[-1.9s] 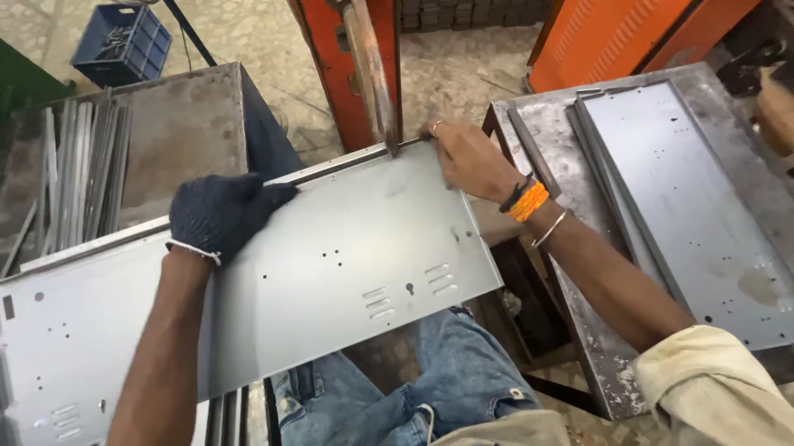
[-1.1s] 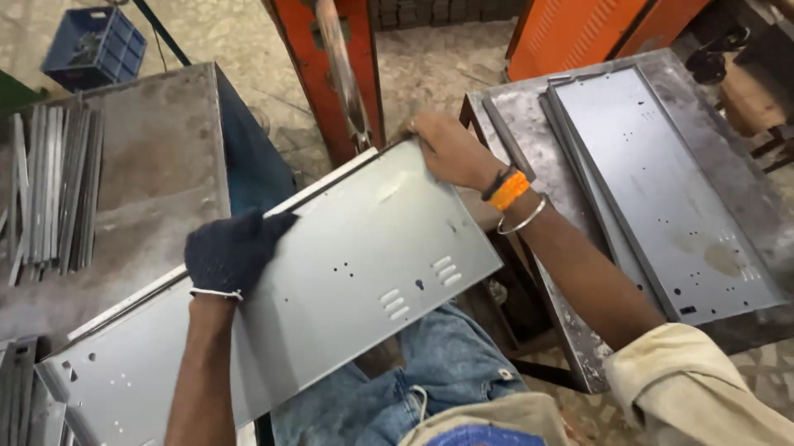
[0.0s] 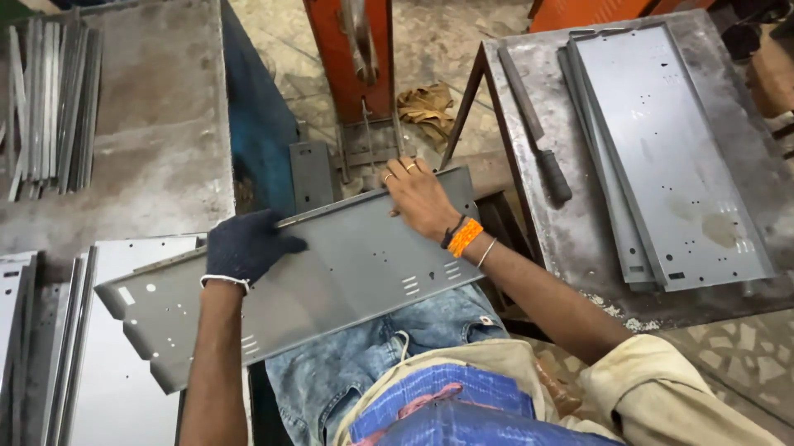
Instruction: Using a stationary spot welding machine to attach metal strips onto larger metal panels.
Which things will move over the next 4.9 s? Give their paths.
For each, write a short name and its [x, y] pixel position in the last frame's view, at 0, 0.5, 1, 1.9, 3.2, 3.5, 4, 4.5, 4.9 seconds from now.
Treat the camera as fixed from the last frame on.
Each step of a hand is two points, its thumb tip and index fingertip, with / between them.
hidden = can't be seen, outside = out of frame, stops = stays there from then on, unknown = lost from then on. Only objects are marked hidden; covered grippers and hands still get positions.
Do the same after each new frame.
vented sheet metal panel: [295, 275] [286, 289] [302, 283] [290, 301] [21, 394] stops
long narrow metal bar: [310, 214] [311, 216] [352, 199] [437, 200] [173, 267] [264, 235] [559, 143] [582, 111] [550, 121]
left hand: [306, 247]/[283, 224] [308, 247]/[282, 231] [309, 239]/[285, 218] [296, 243]/[274, 233] [78, 366]/[73, 358] [245, 217]/[261, 218] [514, 183]/[514, 174] [453, 137]/[454, 131] [290, 144]/[295, 139]
right hand: [393, 216]/[389, 187] [394, 208]/[384, 178] [388, 189]/[374, 176] [466, 197]/[475, 188] [260, 261]/[262, 264] [329, 249]/[328, 236] [563, 192]/[571, 185] [539, 144]/[542, 135] [338, 193]/[334, 178]

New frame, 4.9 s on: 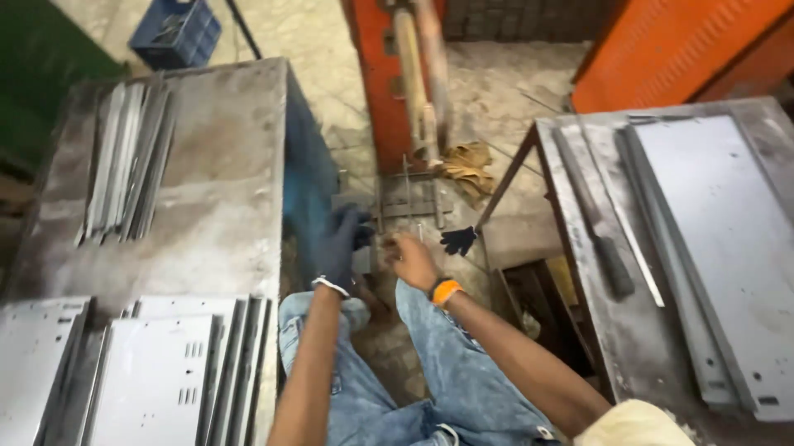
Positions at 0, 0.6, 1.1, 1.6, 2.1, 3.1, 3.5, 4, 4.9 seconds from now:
bunch of thin metal strips: [145, 161] [145, 161] [145, 161] [178, 160] [199, 151] [207, 161] [202, 161] [195, 175] [219, 163]
bunch of thin metal strips: [114, 159] [114, 159] [143, 130] [147, 142] [169, 135] [177, 154] [169, 171] [159, 169] [138, 160]
left hand: [354, 214]/[358, 208] [159, 176]/[154, 175] [169, 165]/[135, 154] [172, 176]/[134, 169] [202, 172]/[172, 161] [194, 178]/[158, 156] [176, 187]/[160, 177] [166, 194]/[155, 183] [211, 174]/[209, 168]
right hand: [390, 259]/[387, 244] [208, 188]/[212, 177] [194, 173]/[210, 156] [195, 176]/[206, 160] [207, 174]/[217, 154] [206, 174]/[194, 152] [192, 181]/[183, 161] [176, 185]/[174, 168] [212, 177]/[209, 166]

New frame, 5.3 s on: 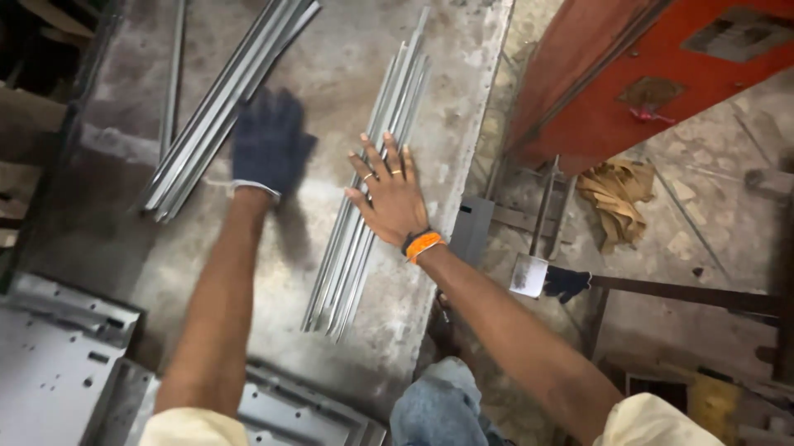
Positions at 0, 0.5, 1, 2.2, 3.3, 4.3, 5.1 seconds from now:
bunch of thin metal strips: [372, 192] [380, 191] [391, 199] [400, 180] [388, 214] [391, 207] [394, 219]
bunch of thin metal strips: [227, 105] [214, 115] [171, 78] stops
left hand: [313, 138]/[296, 97] [288, 107]/[270, 83] [381, 222]/[363, 180] [385, 229]/[366, 186] [370, 308]/[338, 262] [367, 303]/[354, 301] outside
right hand: [347, 192]/[353, 154] [354, 194]/[360, 161] [368, 195]/[372, 165] [371, 187]/[376, 155] [374, 279]/[390, 229] [406, 290]/[399, 287] [450, 358]/[430, 339]

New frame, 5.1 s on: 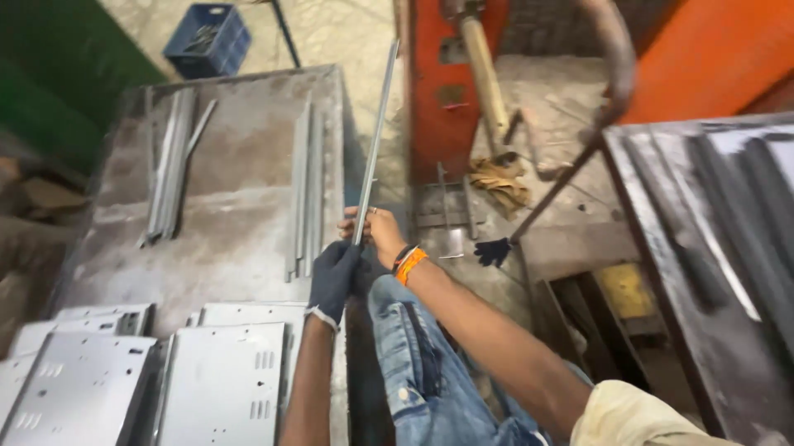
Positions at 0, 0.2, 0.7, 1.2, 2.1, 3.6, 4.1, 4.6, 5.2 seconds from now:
thin metal channel strip: [376, 146] [408, 214] [621, 244] [645, 232] [711, 273] [552, 162] [495, 137] [434, 123] [447, 89]
vented sheet metal panel: hidden outside outside outside [785, 274] [595, 198] [594, 199] [595, 192] [568, 195]
left hand: [355, 248]/[360, 253] [394, 306]/[397, 312] [633, 292]/[636, 298] [665, 273]/[667, 276] [785, 318]/[746, 302] [549, 269]/[538, 247] [513, 273]/[484, 228] [448, 211]/[412, 185] [435, 168]/[403, 130]
right hand: [358, 214]/[345, 212] [413, 230]/[385, 242] [620, 243]/[598, 254] [789, 275]/outside outside [696, 189]/[685, 171] [679, 201]/[666, 180] [702, 229]/[689, 248] [635, 90]/[650, 95]

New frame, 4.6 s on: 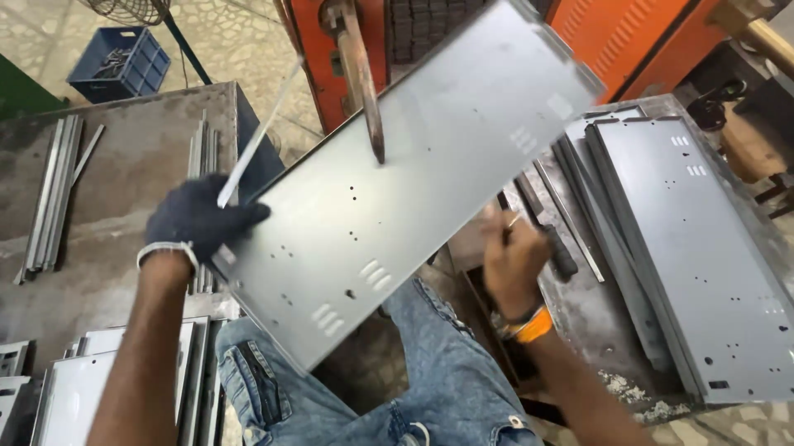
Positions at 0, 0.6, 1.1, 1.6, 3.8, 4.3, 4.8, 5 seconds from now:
long narrow metal bar: [566, 214] [566, 214] [566, 214] [566, 214] [603, 185] [592, 93] [492, 83] [460, 99]
thin metal channel strip: [261, 134] [276, 103] [237, 76] [210, 138] [347, 167] stops
vented sheet metal panel: [403, 186] [395, 191] [378, 189] [377, 194] hidden [396, 189] [382, 189] [372, 193]
left hand: [265, 213]/[237, 193] [255, 175]/[232, 142] [224, 148]/[204, 126] [82, 294]/[61, 280] unknown
right hand: [487, 210]/[487, 228] [437, 96]/[457, 100] [424, 95]/[442, 101] [415, 99]/[442, 103] [606, 207]/[603, 215] [647, 127]/[660, 106] [560, 91]/[567, 75] [537, 114]/[542, 90]

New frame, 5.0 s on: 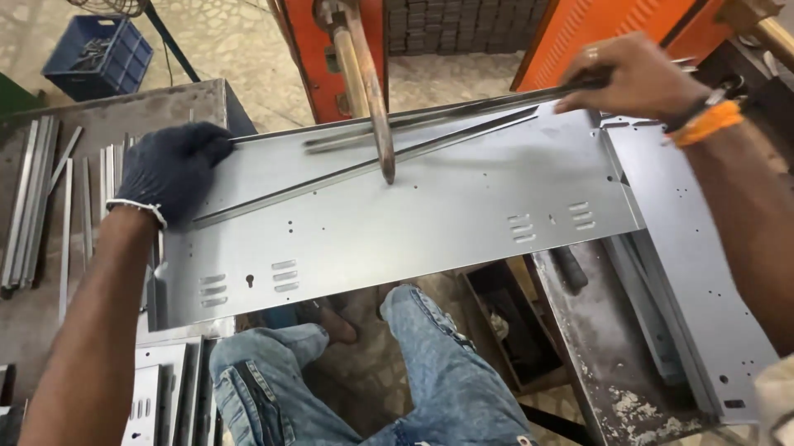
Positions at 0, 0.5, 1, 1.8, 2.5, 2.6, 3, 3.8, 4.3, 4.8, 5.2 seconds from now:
long narrow metal bar: [496, 105] [397, 132] [385, 130] [409, 121] [366, 133] [356, 133] [349, 131] [359, 132] [373, 123] [383, 152] [385, 166]
thin metal channel strip: [366, 166] [366, 166] [366, 166] [368, 169] [364, 137] [359, 136] [359, 135] [366, 135] [367, 130] [372, 156] [371, 169]
vented sheet metal panel: [397, 204] [393, 203] [390, 208] [383, 210] [387, 205] [385, 201] [392, 200] [393, 202] [395, 206] [401, 240] [398, 258]
left hand: [228, 144]/[229, 139] [223, 147]/[229, 134] [210, 172]/[227, 142] [229, 149]/[228, 140] [200, 144]/[207, 124] [199, 145]/[203, 121] [203, 161]/[208, 126] [221, 161]/[223, 144] [212, 164]/[220, 149] [212, 191]/[218, 176] [218, 211]/[224, 198]
right hand: [565, 114]/[570, 89] [462, 120]/[483, 99] [448, 119]/[474, 98] [453, 148]/[460, 142] [461, 114]/[478, 114] [461, 115]/[481, 112] [459, 114]/[485, 108] [460, 113]/[482, 108] [470, 112]/[479, 106] [484, 134]/[505, 138] [486, 150]/[499, 145]

